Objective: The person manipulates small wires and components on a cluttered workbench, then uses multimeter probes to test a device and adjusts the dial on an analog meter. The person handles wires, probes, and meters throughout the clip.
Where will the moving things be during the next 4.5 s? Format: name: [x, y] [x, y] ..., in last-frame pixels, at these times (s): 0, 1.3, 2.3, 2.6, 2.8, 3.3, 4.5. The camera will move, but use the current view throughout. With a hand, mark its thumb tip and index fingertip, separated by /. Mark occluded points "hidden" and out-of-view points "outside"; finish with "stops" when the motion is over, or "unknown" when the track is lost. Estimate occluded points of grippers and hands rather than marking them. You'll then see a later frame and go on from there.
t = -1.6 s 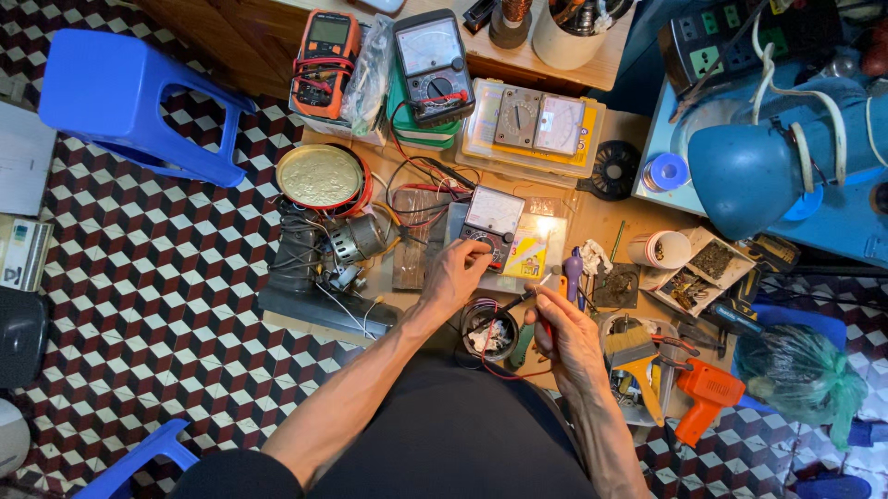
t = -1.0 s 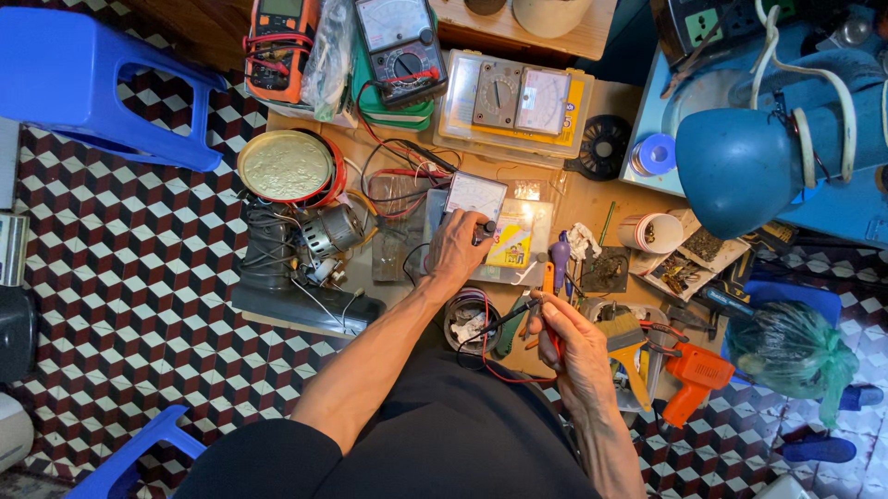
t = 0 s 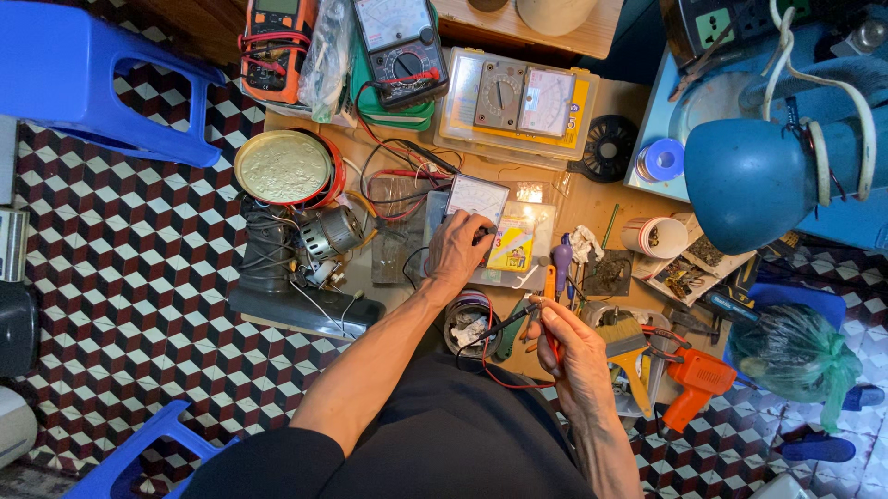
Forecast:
red test probe with lead: [552, 344] [553, 348] [553, 350] [552, 345] [545, 336] [541, 325] [507, 328]
black test probe with lead: [506, 323] [508, 327] [507, 328] [507, 324] [502, 312] [447, 272] [418, 263]
left hand: [491, 238]/[486, 228] [492, 238]/[486, 228] [492, 238]/[484, 229] [498, 246]/[490, 229] [506, 291]/[511, 290] [449, 278]/[456, 250] [418, 268]/[433, 249]
right hand: [552, 315]/[536, 298] [553, 317]/[538, 301] [553, 319]/[538, 303] [553, 315]/[539, 300] [542, 305]/[528, 290] [543, 290]/[541, 270] [507, 307]/[503, 290]

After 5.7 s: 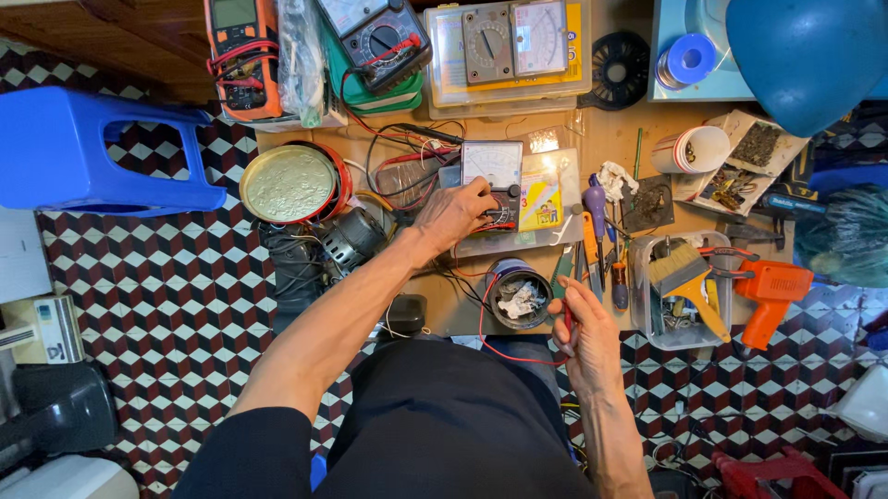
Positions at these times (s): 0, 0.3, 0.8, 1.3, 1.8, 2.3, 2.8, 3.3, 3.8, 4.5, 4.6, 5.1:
red test probe with lead: [568, 316] [568, 314] [558, 318] [561, 315] [545, 304] [535, 292] [556, 288] [587, 270] [580, 258] [522, 254] [521, 255] [513, 258]
black test probe with lead: hidden hidden hidden hidden [449, 247] [451, 256] [451, 256] [418, 283] [452, 255] [486, 268] stops
left hand: [487, 224]/[490, 209] [490, 223]/[482, 208] [495, 221]/[483, 209] [498, 219]/[486, 204] [448, 249]/[452, 249] [458, 258]/[458, 259] [466, 248]/[463, 237] [427, 262]/[425, 260] [467, 244]/[472, 233] [505, 256]/[508, 248] [503, 256]/[507, 249] [496, 253]/[501, 252]
right hand: [573, 291]/[561, 276] [576, 290]/[562, 275] [566, 296]/[552, 284] [569, 293]/[554, 278] [546, 271]/[529, 268] [529, 269]/[518, 274] [555, 269]/[545, 254] [579, 228]/[571, 244] [574, 229]/[551, 225] [523, 268]/[513, 249] [519, 267]/[510, 246] [513, 272]/[502, 257]

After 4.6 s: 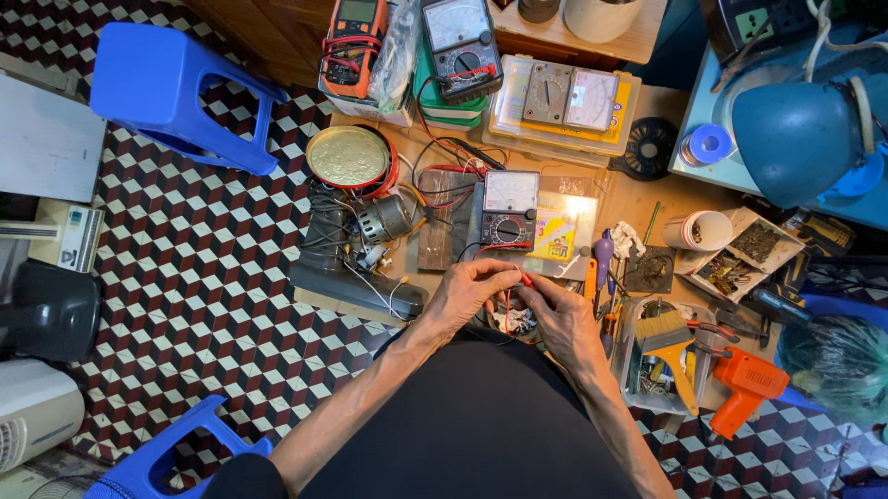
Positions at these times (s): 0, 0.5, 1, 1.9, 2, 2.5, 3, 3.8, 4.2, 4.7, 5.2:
red test probe with lead: [527, 281] [519, 282] [516, 287] [516, 284] [516, 279] [514, 280] [517, 282] [480, 302] [488, 304] [499, 302] [509, 304]
black test probe with lead: [491, 284] [489, 286] [487, 291] [487, 288] [488, 285] [488, 282] [490, 287] [444, 295] [453, 295] [468, 293] [476, 291]
left hand: [512, 276]/[516, 274] [506, 273]/[509, 275] [505, 276]/[508, 277] [506, 272]/[510, 276] [506, 269]/[510, 274] [506, 266]/[510, 267] [509, 271]/[516, 277] [457, 270]/[465, 278] [467, 272]/[473, 278] [482, 269]/[486, 278] [495, 273]/[498, 278]
right hand: [523, 291]/[519, 271] [516, 293]/[509, 279] [514, 296]/[509, 282] [511, 287]/[505, 280] [516, 288]/[508, 284] [512, 285]/[504, 285] [516, 288]/[502, 289] [517, 238]/[520, 236] [522, 239]/[522, 233] [564, 287]/[566, 281] [541, 283]/[535, 277]

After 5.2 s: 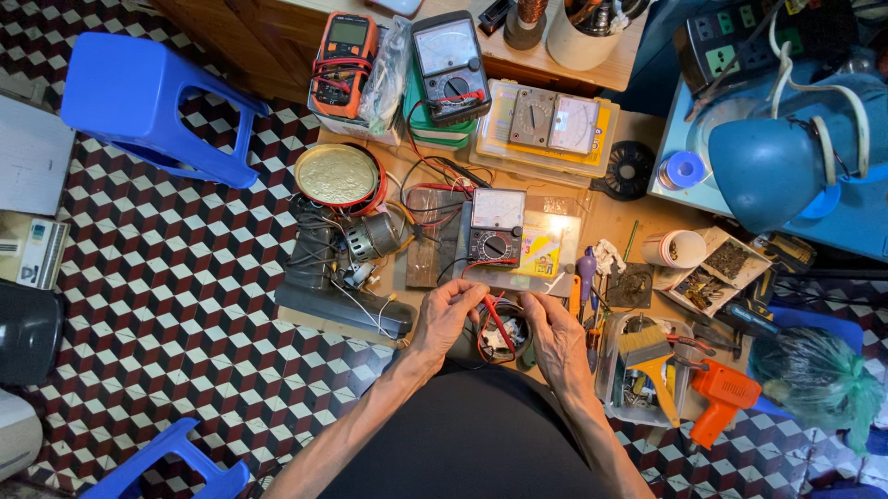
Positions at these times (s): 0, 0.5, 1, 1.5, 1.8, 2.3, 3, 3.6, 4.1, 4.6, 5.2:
red test probe with lead: [497, 320] [505, 310] [530, 289] [541, 295] [541, 297] [545, 307] stops
black test probe with lead: [463, 308] [474, 295] [476, 285] [472, 283] [472, 284] [471, 291] stops
left hand: [482, 290]/[485, 294] [493, 277]/[494, 281] [486, 277]/[487, 271] [481, 274]/[483, 268] [484, 274]/[486, 270] [482, 278]/[483, 284] stops
right hand: [528, 300]/[521, 294] [512, 297]/[507, 292] [528, 292]/[528, 271] [543, 285]/[539, 270] [543, 286]/[534, 272] [544, 285]/[528, 295] [539, 287]/[526, 293] [540, 293]/[527, 301] stops

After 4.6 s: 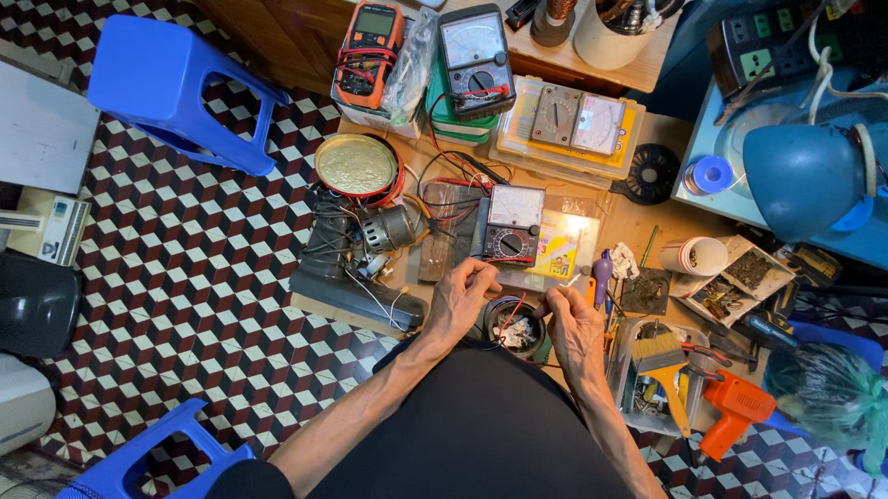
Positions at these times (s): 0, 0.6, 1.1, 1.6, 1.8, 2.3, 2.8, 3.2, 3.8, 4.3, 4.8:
red test probe with lead: [554, 309] [554, 312] [528, 297] [527, 294] [526, 292] [526, 292] [526, 291] [526, 291] [541, 304] [552, 340] [437, 304]
black test probe with lead: [479, 284] [479, 286] [493, 290] [497, 291] [496, 292] [496, 291] [496, 291] [496, 291] [480, 277] [447, 271] hidden
left hand: [492, 269]/[494, 274] [496, 273]/[496, 280] [508, 285]/[508, 274] [510, 290]/[509, 285] [508, 290]/[508, 285] [509, 290]/[508, 286] [509, 290]/[509, 286] [509, 291]/[509, 286] [491, 271]/[497, 261] [445, 237]/[456, 243] [479, 246]/[472, 228]
right hand: [554, 291]/[540, 301] [552, 294]/[539, 304] [533, 298]/[537, 275] [528, 297]/[520, 277] [528, 297]/[520, 279] [530, 296]/[522, 279] [529, 297]/[520, 279] [529, 297]/[521, 279] [544, 293]/[533, 292] [570, 312]/[563, 308] [473, 344]/[473, 324]

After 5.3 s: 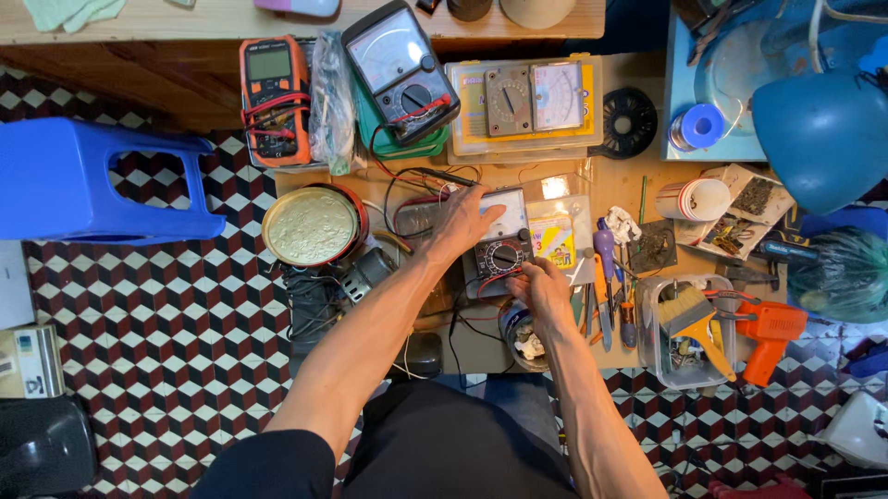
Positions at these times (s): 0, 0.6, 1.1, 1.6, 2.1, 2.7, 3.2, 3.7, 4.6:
small black analog multimeter with white scale: [502, 236] [496, 217] [571, 198] [611, 216] [577, 201] [526, 243] [547, 299] [538, 225] [575, 263]
red test probe with lead: hidden hidden hidden hidden hidden hidden hidden [542, 237] [548, 266]
left hand: [510, 206]/[493, 183] [456, 224]/[453, 194] [496, 194]/[494, 166] [553, 217]/[541, 183] [515, 199]/[517, 181] [493, 224]/[465, 202] [505, 269]/[482, 215] [499, 217]/[499, 201] [489, 227]/[495, 248]
right hand: [527, 265]/[527, 258] [535, 233]/[531, 217] [621, 232]/[609, 233] [637, 232]/[626, 231] [589, 238]/[586, 222] [564, 261]/[563, 277] [584, 206]/[595, 205] [547, 263]/[553, 229] [583, 229]/[570, 229]

